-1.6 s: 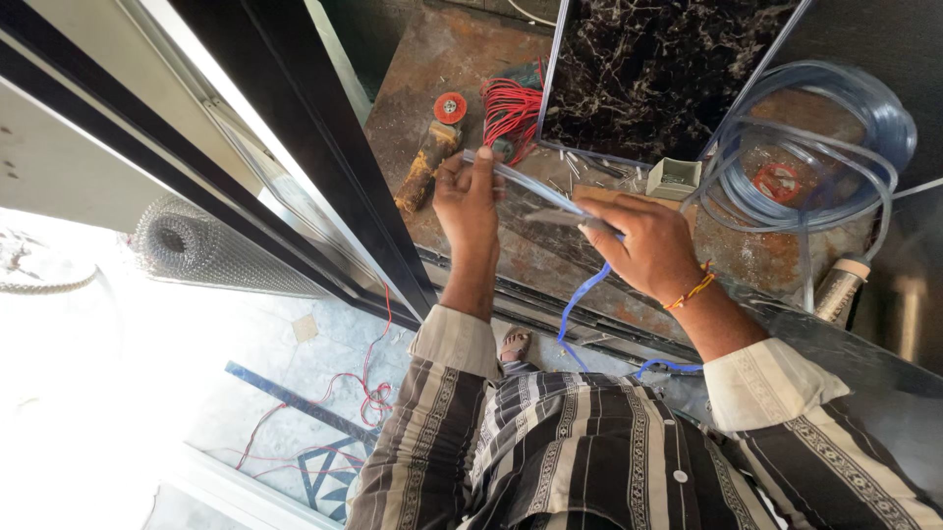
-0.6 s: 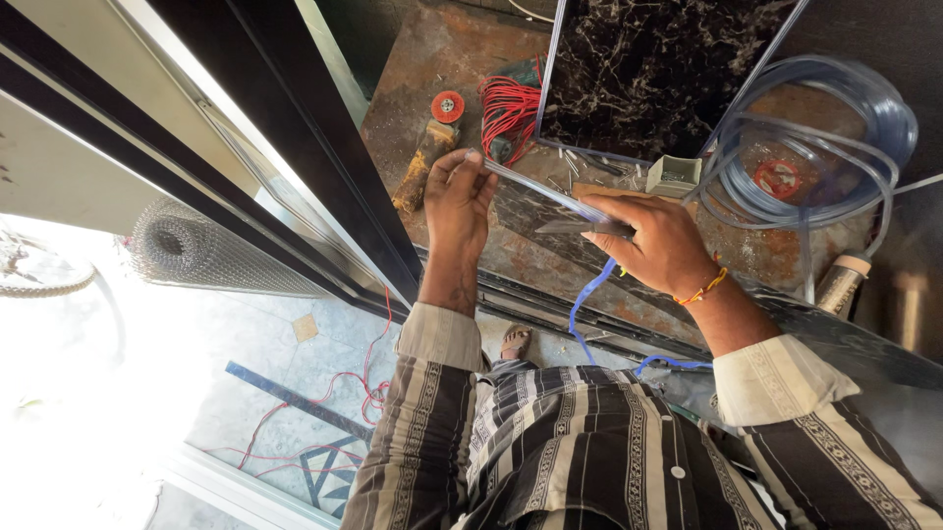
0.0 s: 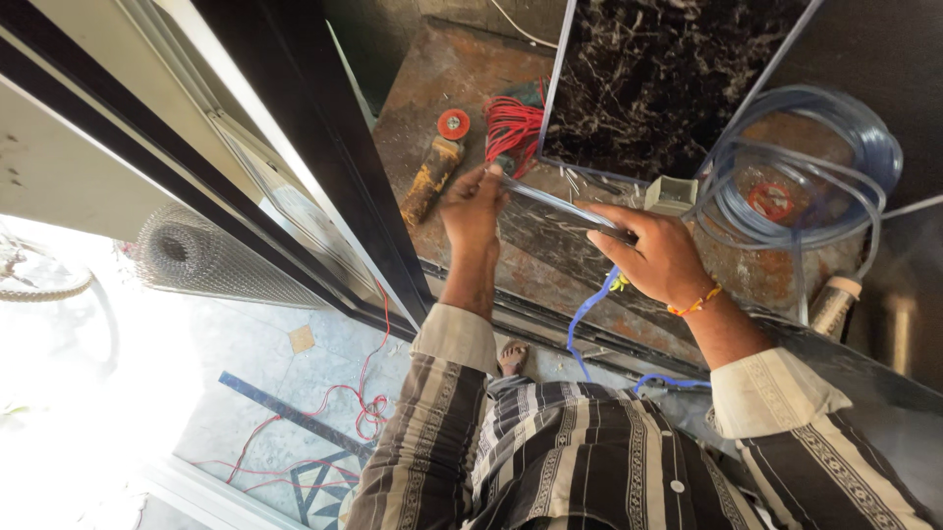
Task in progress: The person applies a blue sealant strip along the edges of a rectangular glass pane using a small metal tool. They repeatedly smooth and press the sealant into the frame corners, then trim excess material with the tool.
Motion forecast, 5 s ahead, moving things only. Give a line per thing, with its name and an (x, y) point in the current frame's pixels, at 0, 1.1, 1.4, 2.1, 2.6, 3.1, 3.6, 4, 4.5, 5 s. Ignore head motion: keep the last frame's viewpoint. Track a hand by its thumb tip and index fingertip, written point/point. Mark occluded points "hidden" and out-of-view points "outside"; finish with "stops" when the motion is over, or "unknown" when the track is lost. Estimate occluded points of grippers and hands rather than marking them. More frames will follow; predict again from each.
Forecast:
black marble-patterned glass pane: (751, 324) (811, 333) (812, 340) (740, 328) (757, 339) (751, 324) (753, 331) (761, 328) (755, 334) (744, 339)
blue sealant strip: (592, 300) (643, 313) (644, 312) (936, 360) outside (928, 318) (940, 342) (758, 356) (766, 364) (761, 373)
small metal knife with keychain: (604, 230) (626, 222) (619, 223) outside outside outside outside outside outside outside
left hand: (494, 169)/(493, 167) (552, 201)/(568, 168) (563, 217)/(588, 180) (583, 226)/(600, 191) (637, 254)/(656, 217) (670, 266)/(689, 220) (735, 300)/(746, 257) (750, 303)/(767, 266) (740, 311)/(758, 275) (737, 317)/(759, 284)
right hand: (596, 241)/(588, 209) (620, 237)/(610, 211) (618, 242)/(623, 203) outside outside outside outside outside unknown

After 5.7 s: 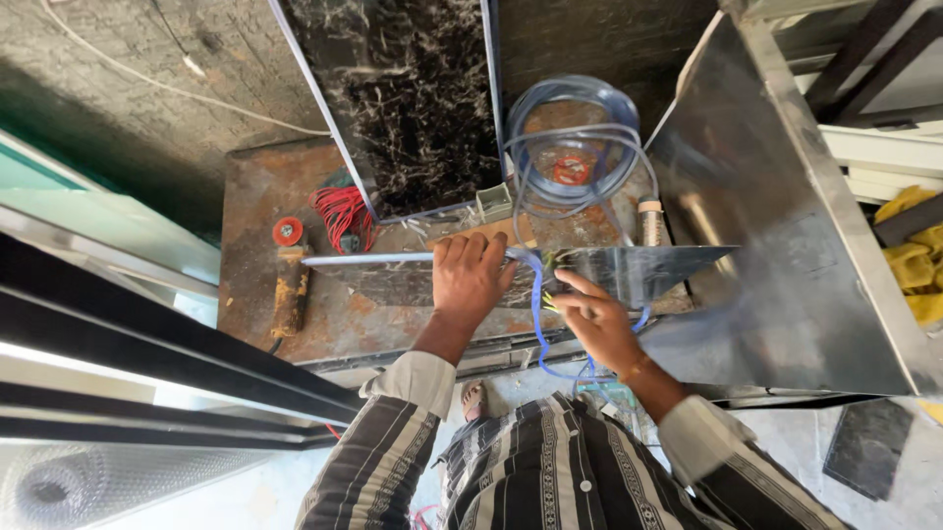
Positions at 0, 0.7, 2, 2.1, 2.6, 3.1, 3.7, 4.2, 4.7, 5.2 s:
black marble-patterned glass pane: (519, 283) (531, 279) (488, 266) (501, 265) (546, 264) (572, 265) (569, 276) (579, 276) (574, 265) (553, 263)
blue sealant strip: (538, 302) (645, 284) (673, 222) (697, 225) (719, 223) (739, 229) (754, 237) (773, 239) (793, 247) (788, 243)
small metal knife with keychain: (567, 287) (842, 319) (796, 202) (798, 209) (804, 213) (825, 220) (806, 218) (790, 220) (821, 227) (803, 271)
left hand: (514, 267)/(501, 239) (524, 264)/(507, 225) (574, 248)/(570, 217) (584, 249)/(573, 212) (639, 250)/(629, 212) (686, 249)/(681, 217) (730, 270)/(712, 234) (742, 250)/(759, 214) (753, 253)/(763, 210) (750, 241)/(741, 233)
right hand: (566, 309)/(554, 301) (812, 332)/(787, 323) (780, 221)/(764, 199) (780, 226)/(758, 204) (786, 226)/(764, 206) (797, 229)/(774, 221) (792, 230)/(775, 225) (789, 247)/(778, 235) (834, 221)/(813, 214) (792, 285)/(809, 261)

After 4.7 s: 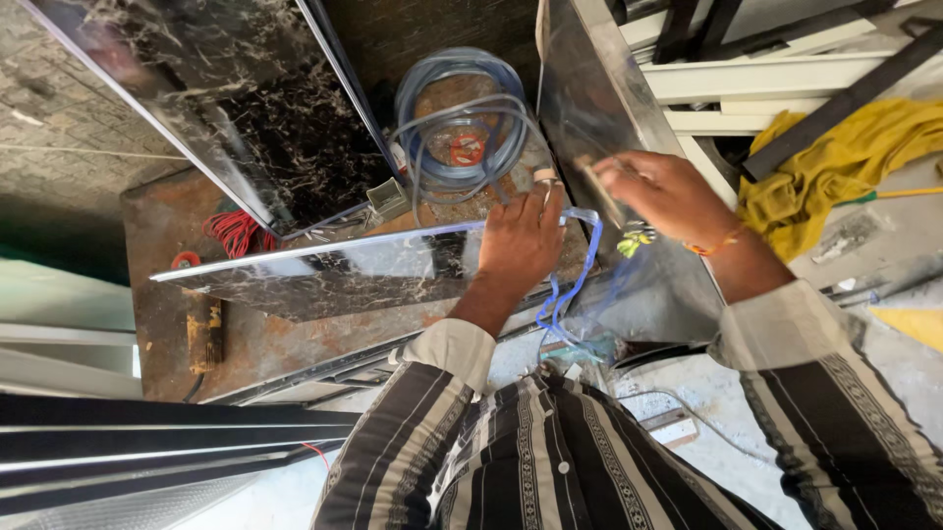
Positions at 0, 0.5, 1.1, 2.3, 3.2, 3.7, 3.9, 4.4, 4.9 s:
black marble-patterned glass pane: (376, 275) (359, 275) (356, 284) (351, 294) (341, 295) (337, 292) (337, 294) (342, 286) (349, 286)
blue sealant strip: (589, 218) (577, 216) (581, 218) (573, 233) (561, 227) stops
small metal knife with keychain: (604, 194) (585, 245) (563, 240) (591, 233) (574, 247) (546, 250) (543, 236) (549, 239) (554, 239)
left hand: (557, 229)/(553, 185) (553, 217)/(543, 211) (550, 221)/(542, 213) (550, 236)/(545, 226) (549, 231)/(539, 222) (547, 224)/(534, 217) (545, 224)/(537, 213) stops
right hand: (607, 188)/(601, 181) (578, 260)/(589, 234) (559, 277)/(565, 237) (592, 266)/(589, 232) (561, 276)/(585, 233) (547, 284)/(555, 248) (547, 268)/(551, 236) (551, 266)/(554, 233) (554, 271)/(559, 234)

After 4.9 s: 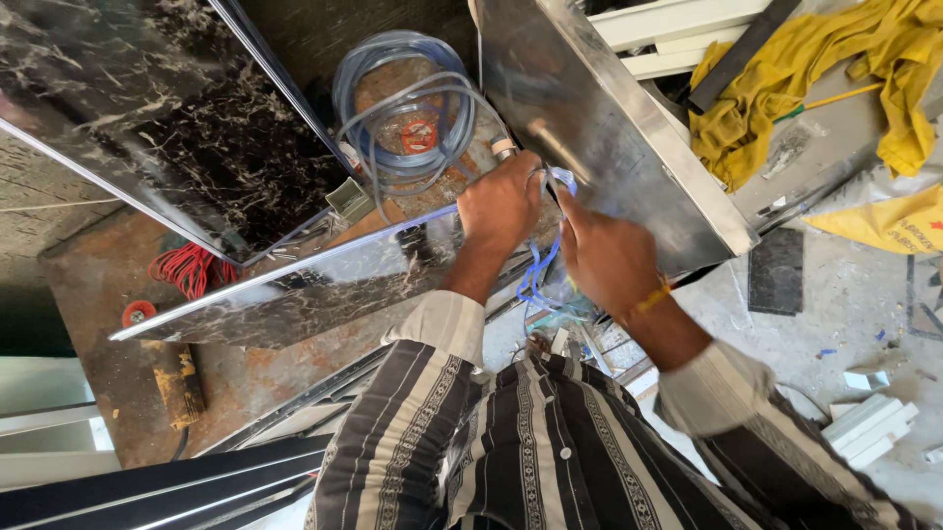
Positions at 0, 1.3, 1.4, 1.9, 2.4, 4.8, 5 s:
black marble-patterned glass pane: (351, 287) (370, 279) (366, 285) (362, 251) (255, 233) (250, 263) (276, 256)
blue sealant strip: (561, 175) (554, 185) (541, 190) (509, 126) (145, 135) (239, 145) (337, 87)
small metal knife with keychain: (556, 191) (560, 166) (558, 166) (550, 162) (376, 234) hidden (600, 52)
left hand: (538, 177)/(531, 166) (530, 194)/(535, 159) (470, 214)/(477, 188) (311, 242)/(299, 221) (214, 286)/(196, 268) (181, 213)/(143, 169) (216, 209)/(185, 154)
right hand: (562, 224)/(560, 186) (545, 209)/(556, 199) (540, 221)/(554, 210) (540, 200)/(546, 185) (271, 163)/(279, 131) unknown

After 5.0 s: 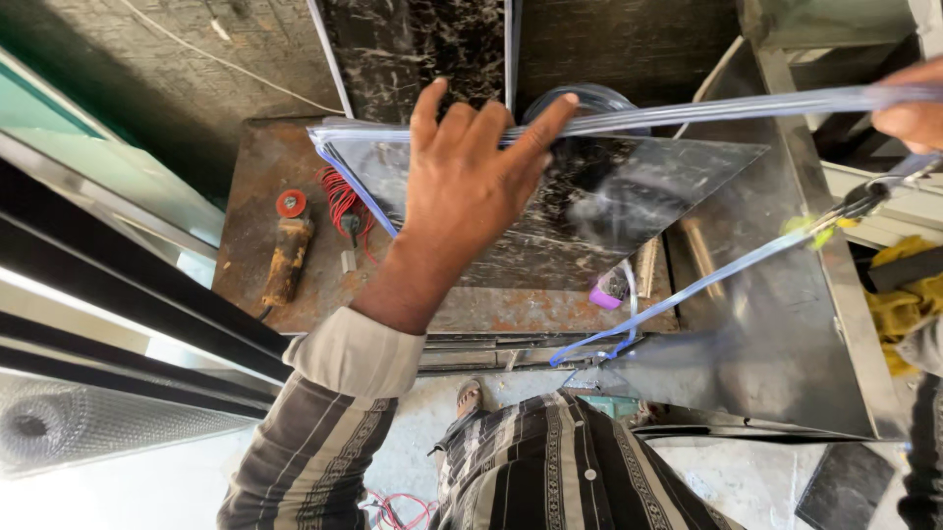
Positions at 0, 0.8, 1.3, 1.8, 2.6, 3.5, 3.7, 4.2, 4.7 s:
black marble-patterned glass pane: (553, 213) (499, 205) (550, 201) (555, 186) (532, 171) (525, 186) (521, 191) stops
blue sealant strip: (648, 116) (744, 131) (793, 151) (809, 148) (800, 145) (807, 165) (803, 169) (802, 175) (783, 166)
small metal knife with keychain: (869, 191) (903, 74) (914, 92) (929, 87) outside (780, 143) (784, 152) (788, 177) (838, 193)
left hand: (532, 159)/(556, 113) (632, 162)/(678, 115) (705, 166)/(751, 119) (728, 155)/(788, 116) (758, 136)/(757, 116) (753, 144)/(737, 136) (753, 143)/(738, 145) (757, 163)/(743, 152) (757, 165)/(755, 143)
right hand: (876, 115)/(870, 97) (869, 165)/(866, 140) (873, 188)/(862, 155) (861, 186)/(864, 150) outside (739, 232)/(789, 160) (746, 232)/(791, 160) (757, 254)/(800, 177) (799, 191)/(808, 174)

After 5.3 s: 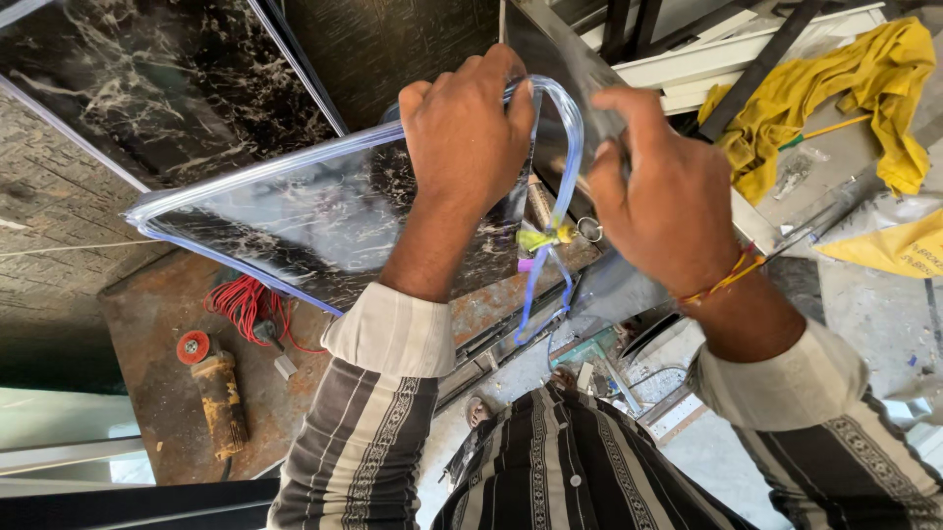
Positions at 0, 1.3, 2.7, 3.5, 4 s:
black marble-patterned glass pane: (361, 221) (341, 228) (336, 212) (388, 197) (401, 192)
blue sealant strip: (553, 88) (544, 150) (533, 143) (564, 72) (545, 108)
small metal knife with keychain: (597, 96) (525, 117) (532, 123) (591, 56) (555, 144)
left hand: (528, 85)/(512, 80) (519, 102)/(504, 85) (505, 81)/(496, 75) (525, 116)/(519, 41) (528, 108)/(524, 37)
right hand: (603, 143)/(602, 90) (530, 167)/(524, 119) (552, 194)/(541, 143) (621, 76)/(620, 89) (534, 169)/(544, 158)

